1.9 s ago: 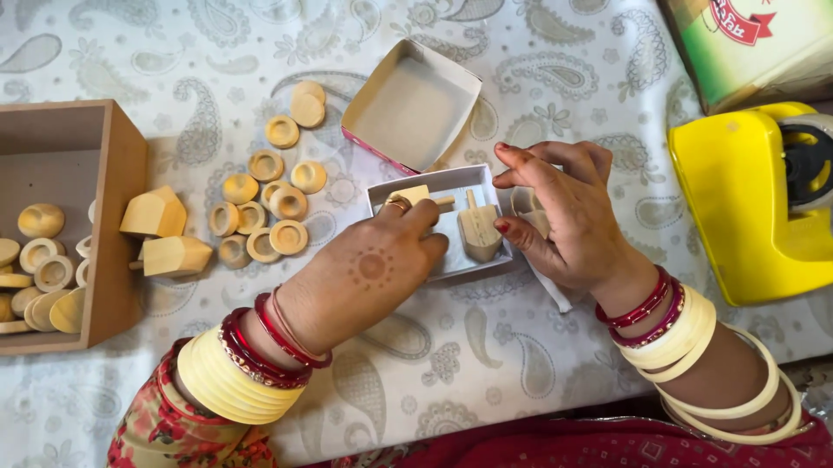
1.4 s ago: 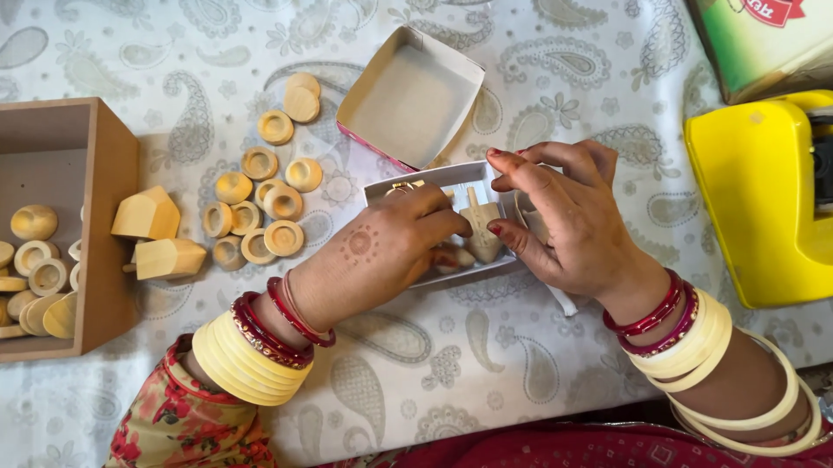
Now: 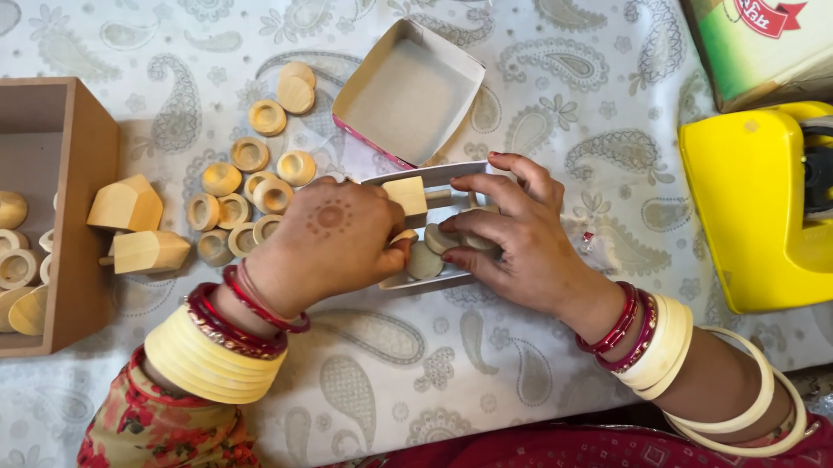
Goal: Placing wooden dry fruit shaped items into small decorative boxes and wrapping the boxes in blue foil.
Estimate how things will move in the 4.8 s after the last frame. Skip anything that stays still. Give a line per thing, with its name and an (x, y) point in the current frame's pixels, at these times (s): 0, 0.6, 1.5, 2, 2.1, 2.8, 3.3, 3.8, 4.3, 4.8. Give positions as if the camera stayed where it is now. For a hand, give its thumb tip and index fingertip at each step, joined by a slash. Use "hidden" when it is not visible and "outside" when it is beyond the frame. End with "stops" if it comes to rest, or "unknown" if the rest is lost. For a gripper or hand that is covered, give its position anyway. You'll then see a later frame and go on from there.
round wooden cap: (442, 239) (440, 239) (443, 224) (445, 265) (445, 265) (447, 281) (470, 233) (460, 244) (444, 253) (428, 261)
round wooden cap: (423, 261) (423, 261) (440, 255) (437, 237) (439, 237) (437, 242) (433, 242) (427, 263) (424, 265) hidden
left hand: (402, 246)/(381, 237) (387, 226)/(387, 224) (409, 267)/(409, 270) (409, 242)/(415, 234) (409, 246)/(421, 235) (386, 255)/(392, 251) (419, 267)/(416, 257) (402, 261)/(399, 253) (410, 254)/(412, 241) (390, 253)/(406, 240)
right hand: (450, 259)/(448, 231) (451, 244)/(445, 229) (454, 233)/(442, 208) (466, 252)/(445, 235) (476, 257)/(447, 243) (457, 299)/(450, 271) (464, 250)/(478, 222) (455, 260)/(467, 230) (452, 264)/(444, 244) (444, 295)/(430, 268)

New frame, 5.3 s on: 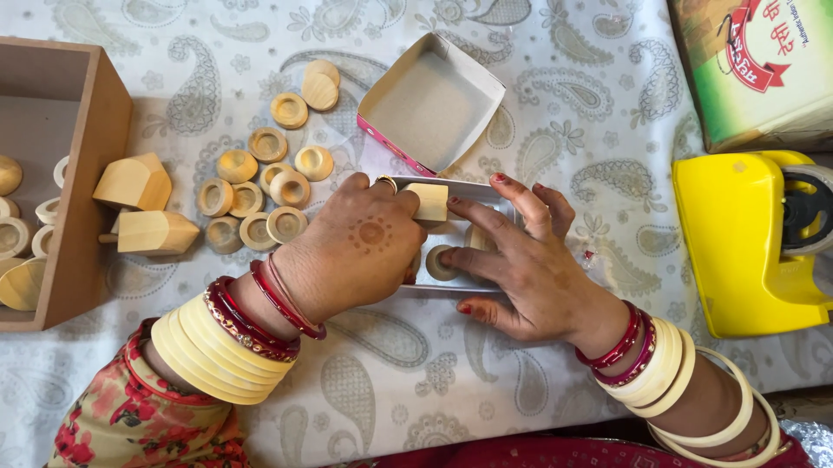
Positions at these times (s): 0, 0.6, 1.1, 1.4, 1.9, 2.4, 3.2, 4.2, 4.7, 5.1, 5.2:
floral box lid with pink sides: (431, 104) (431, 104) (421, 88) (410, 94) (417, 94) stops
round wooden cap: hidden hidden (409, 262) (409, 262) (407, 264) (408, 262) (425, 272) (433, 268) (429, 259) stops
left hand: (406, 268)/(400, 259) (424, 272)/(435, 208) (415, 298)/(456, 172) (410, 323)/(457, 175) (429, 260)/(435, 229) (412, 253)/(427, 237) (422, 262)/(424, 242) (427, 264)/(423, 261) (409, 301)/(464, 173) (411, 301)/(445, 164) (413, 302)/(445, 161)
right hand: (455, 309)/(450, 264) (490, 260)/(489, 223) (490, 283)/(477, 247) (502, 291)/(479, 228) (527, 240)/(516, 204) (522, 241)/(514, 214) (512, 250)/(508, 217) (511, 253)/(508, 220) (516, 252)/(519, 178) (496, 304)/(502, 161) (499, 299)/(504, 160)

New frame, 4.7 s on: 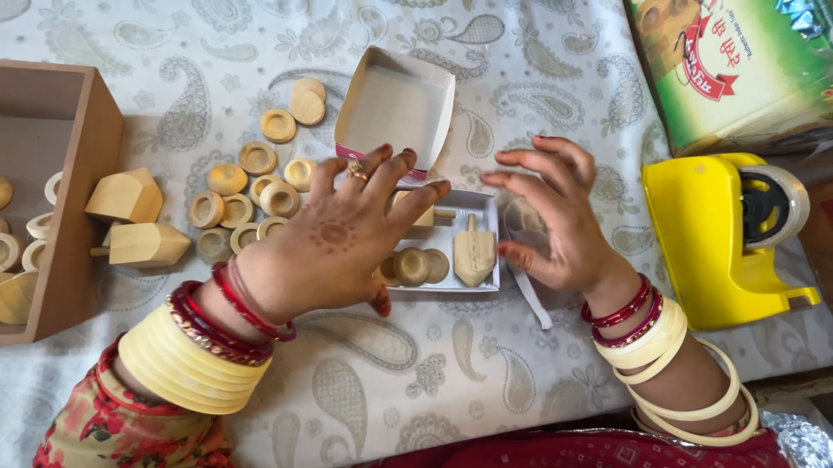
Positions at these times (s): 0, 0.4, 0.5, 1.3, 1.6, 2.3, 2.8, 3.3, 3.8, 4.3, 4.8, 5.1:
floral box lid with pink sides: (396, 112) (396, 112) (396, 112) (380, 110) (468, 139) (442, 222) (432, 228) (429, 237) (415, 237) (421, 224) (422, 196) (420, 194)
small white box base: (436, 241) (432, 241) (431, 240) (370, 316) (370, 316) (370, 316) hidden hidden hidden hidden hidden hidden
small white cloth: (528, 266) (528, 266) (528, 266) (528, 266) (528, 266) (528, 266) (528, 266) (528, 266) (534, 253) (538, 242) (542, 232) (558, 141)
left hand: (390, 306)/(438, 181) (393, 307)/(420, 174) (395, 307)/(420, 172) (348, 151)/(356, 145) (385, 154)/(391, 144) (408, 289)/(397, 162) (377, 320)/(407, 183) (396, 309)/(413, 183) (363, 306)/(412, 162) (387, 291)/(398, 154) (410, 278)/(395, 148) (415, 264)/(401, 137)
right hand: (489, 253)/(489, 185) (474, 305)/(473, 170) (476, 301)/(474, 169) (554, 190)/(545, 175) (533, 200)/(560, 130) (498, 209)/(483, 167) (485, 221)/(477, 166) (471, 301)/(452, 194) (453, 305)/(429, 227) (446, 289)/(420, 217) (537, 250)/(523, 186) (551, 168)/(559, 145)

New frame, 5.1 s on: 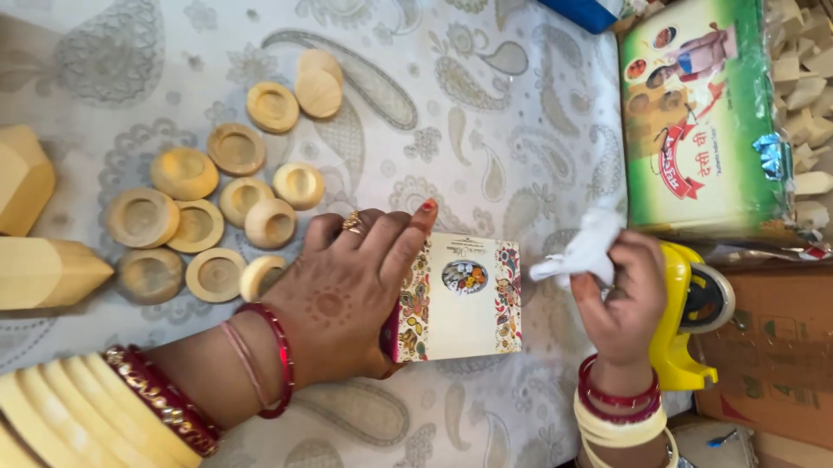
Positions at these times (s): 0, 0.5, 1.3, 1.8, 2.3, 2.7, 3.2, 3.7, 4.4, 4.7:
floral box lid with pink sides: (457, 296) (456, 310) (436, 321) (445, 313) (444, 303) (435, 316) (438, 314) (443, 309) (422, 228) (426, 217)
small white cloth: (582, 254) (445, 317) outside (457, 307) (497, 323) (415, 330) (507, 228) (471, 250) (503, 246) (465, 310)
left hand: (407, 358)/(429, 205) (408, 367)/(429, 218) (365, 400)/(432, 234) (373, 369)/(433, 221) (378, 363)/(431, 212) (370, 373)/(427, 195) (373, 373)/(427, 190) (391, 370)/(432, 198) (408, 336)/(356, 163) (378, 281)/(357, 176)
right hand: (556, 270)/(572, 251) (433, 365)/(439, 330) (418, 392)/(403, 390) (463, 293)/(453, 279) (506, 339)/(499, 331) (424, 300)/(416, 292) (517, 244)/(511, 228) (483, 254)/(476, 223) (506, 248)/(502, 234) (466, 292)/(466, 279)

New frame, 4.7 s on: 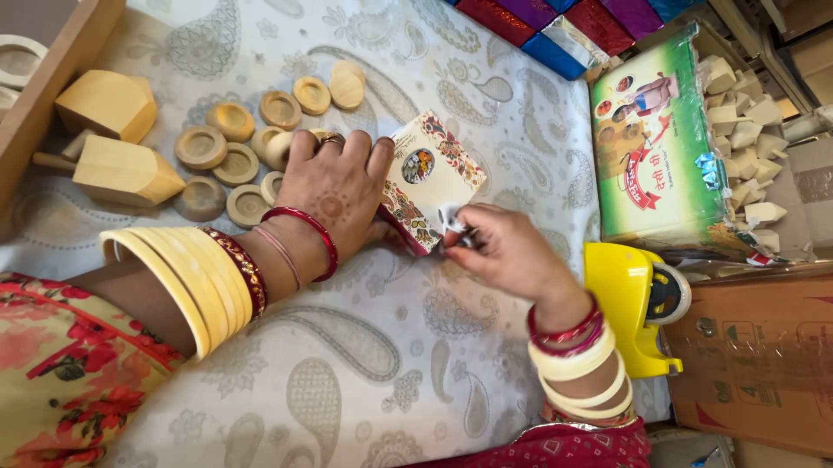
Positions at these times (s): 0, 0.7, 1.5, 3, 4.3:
floral box lid with pink sides: (427, 181) (411, 169) (426, 175) (432, 185) (436, 183)
small white cloth: (454, 226) (475, 177) (466, 244) (435, 152) (495, 215)
left hand: (385, 233)/(377, 144) (394, 221)/(428, 210) (406, 233)/(413, 171) (382, 200)/(403, 195) (385, 216)/(411, 191)
right hand: (455, 251)/(455, 240) (475, 194)/(478, 171) (470, 266)/(473, 246) (437, 211)/(428, 174) (509, 224)/(497, 211)

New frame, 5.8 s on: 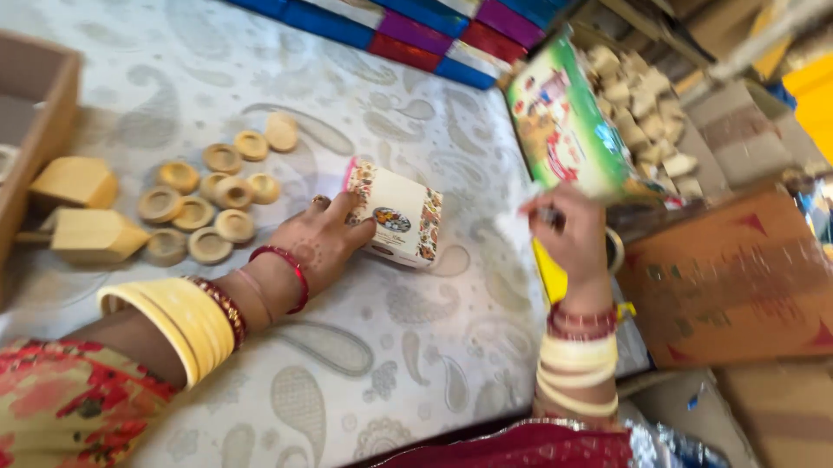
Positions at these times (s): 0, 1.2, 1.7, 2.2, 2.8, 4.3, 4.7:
floral box lid with pink sides: (394, 214) (379, 191) stops
small white cloth: (518, 226) (511, 197) stops
blue foil sheet: hidden outside outside outside outside (508, 324) (497, 325)
left hand: (342, 248)/(372, 228) (386, 255)/(418, 210) (392, 248)/(419, 205) (375, 240)/(406, 195) (381, 240)/(411, 198) (418, 307)/(412, 312) (421, 311)/(413, 306)
right hand: (529, 225)/(524, 218) (501, 223)/(500, 177) outside outside outside (421, 332)/(441, 285) (446, 314)/(457, 279)

